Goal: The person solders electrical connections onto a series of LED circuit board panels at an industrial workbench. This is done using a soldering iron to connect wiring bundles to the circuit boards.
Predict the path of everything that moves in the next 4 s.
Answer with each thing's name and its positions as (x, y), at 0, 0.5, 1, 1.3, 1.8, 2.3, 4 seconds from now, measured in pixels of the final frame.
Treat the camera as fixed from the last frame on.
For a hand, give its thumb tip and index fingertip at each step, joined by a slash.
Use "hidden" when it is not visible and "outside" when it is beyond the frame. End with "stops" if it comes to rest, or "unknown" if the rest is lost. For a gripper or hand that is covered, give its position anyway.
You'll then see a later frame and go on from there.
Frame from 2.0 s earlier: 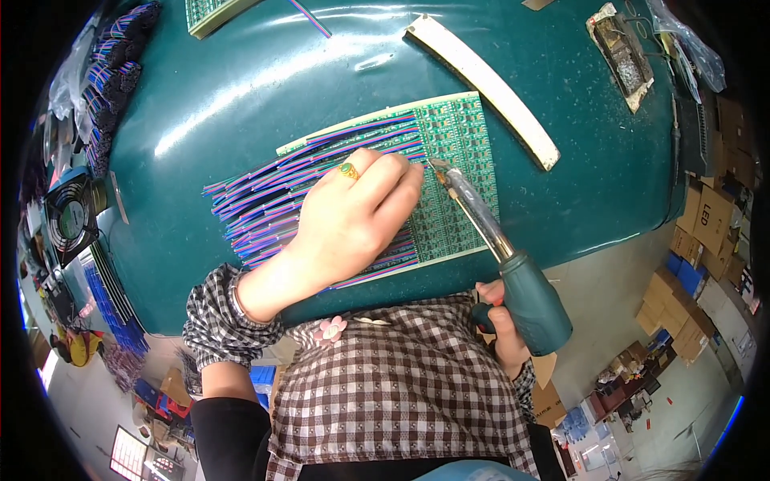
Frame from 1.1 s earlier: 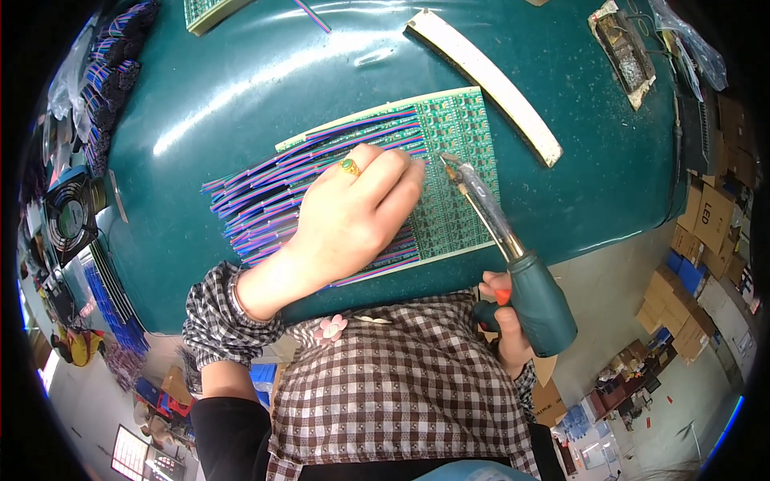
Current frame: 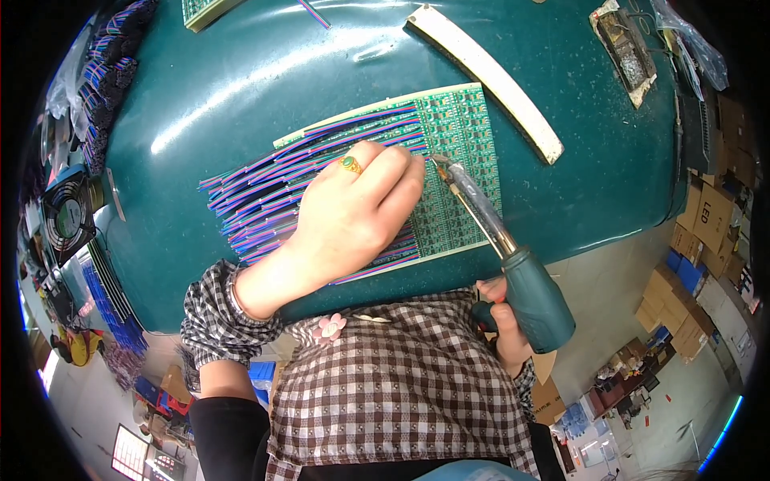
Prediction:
right hand: (489, 306)/(494, 284) (495, 310)/(500, 276) (479, 319)/(495, 289) (489, 311)/(490, 292) stops

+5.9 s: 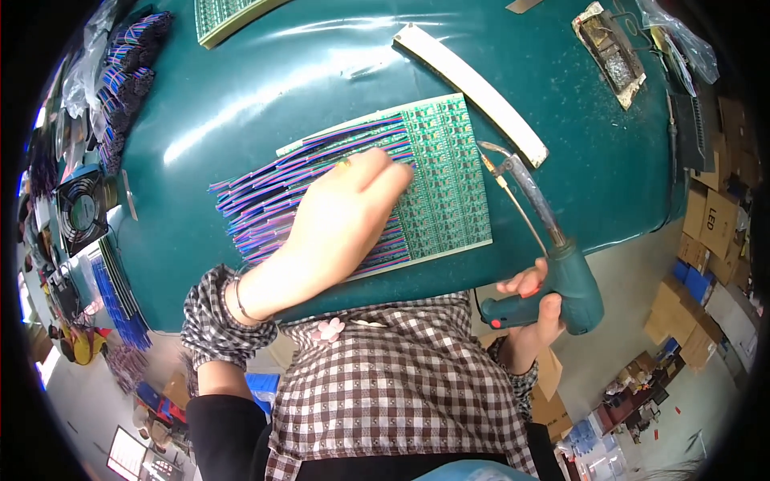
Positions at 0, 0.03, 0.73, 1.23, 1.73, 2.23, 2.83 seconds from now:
teal soldering gun: (565, 260) (564, 259) (544, 249) (517, 253) (500, 259) (495, 259) (493, 258)
left hand: (394, 193)/(405, 174) (391, 198)/(405, 176) (384, 202)/(399, 166) (377, 198)/(400, 163) stops
right hand: (550, 300)/(538, 253) (548, 299)/(537, 253) (530, 290)/(517, 245) (494, 298)/(494, 256) (459, 306)/(479, 273) (454, 305)/(479, 269) (450, 303)/(479, 266)

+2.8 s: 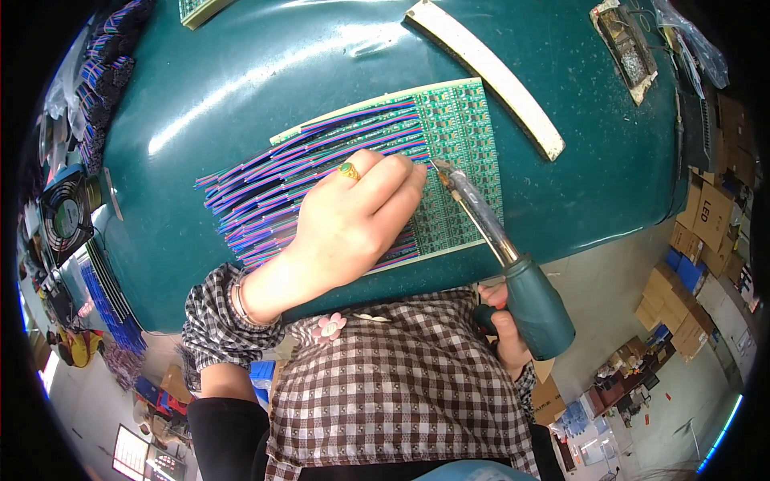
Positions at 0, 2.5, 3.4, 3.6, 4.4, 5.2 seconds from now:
right hand: (474, 317)/(505, 277) (478, 322)/(497, 287) (492, 315)/(497, 286) (496, 318)/(500, 282) (490, 318)/(490, 289) (489, 314)/(490, 287)

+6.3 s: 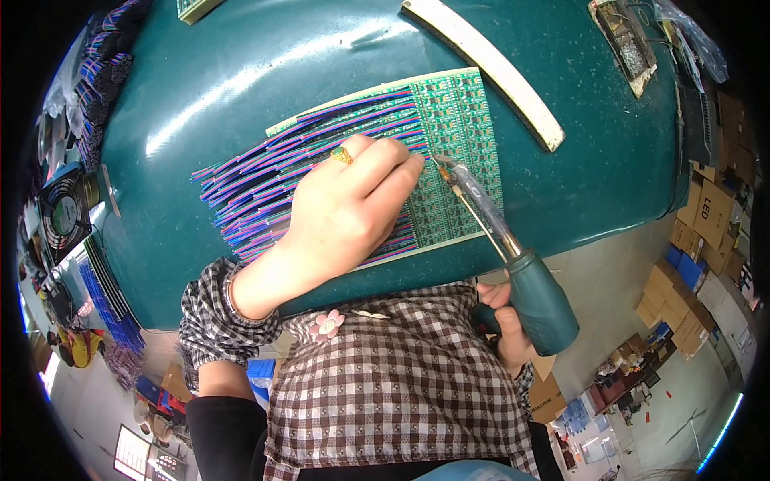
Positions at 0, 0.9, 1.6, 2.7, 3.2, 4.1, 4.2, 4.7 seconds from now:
teal soldering gun: (523, 263) (532, 268) (527, 266) (522, 264) (532, 265) (680, 197) (665, 198) (671, 162)
right hand: (493, 313)/(492, 291) (493, 318)/(501, 282) (487, 319)/(495, 291) (486, 311)/(495, 271) (505, 314)/(514, 267) unknown

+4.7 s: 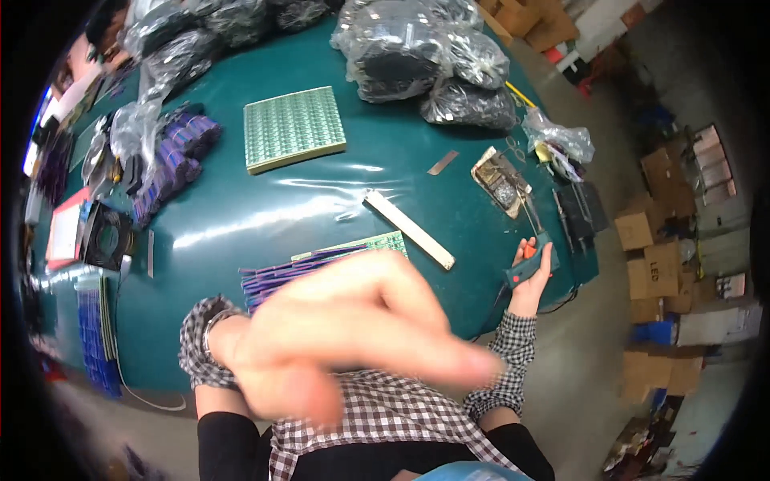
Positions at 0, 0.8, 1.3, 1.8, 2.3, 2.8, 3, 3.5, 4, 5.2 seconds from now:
bundle of multicolored ribbon wires: (196, 119) (196, 119) (137, 119) (153, 116) (236, 211) (279, 215) (268, 203) (259, 199) (266, 206) (300, 202)
thin rubber band: hidden hidden hidden hidden (243, 215) (306, 218) (301, 216) (293, 213) (286, 211) (301, 214)
right hand: (550, 245)/(536, 239) (499, 288)/(493, 317) (430, 247)/(440, 255) (373, 246)/(382, 241) (267, 239)/(288, 174) (321, 235)/(316, 224) (301, 220)/(301, 216) (291, 210)/(287, 216) (314, 214)/(289, 223) (321, 212)/(333, 190)

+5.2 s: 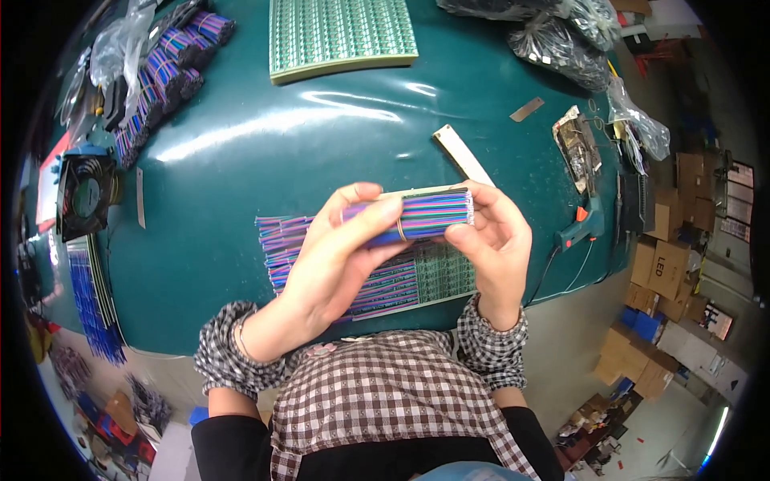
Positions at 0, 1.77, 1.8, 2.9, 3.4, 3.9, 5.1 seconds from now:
bundle of multicolored ribbon wires: (411, 218) (402, 229) (403, 228) (372, 109) (376, 103) (358, 124) (358, 124)
thin rubber band: (401, 227) (453, 323) (456, 323) hidden hidden hidden hidden
left hand: (381, 200)/(384, 194) (477, 261)/(476, 258) (476, 256)/(475, 253) (421, 106)/(428, 76) (398, 112)/(388, 83) (534, 362)/(586, 336) (434, 255)/(454, 235)
right hand: (444, 232)/(461, 181) (477, 325)/(486, 326) (477, 328)/(486, 331) (653, 118)/(654, 112) (632, 215)/(630, 212) (693, 260)/(692, 249) (609, 271)/(606, 278)

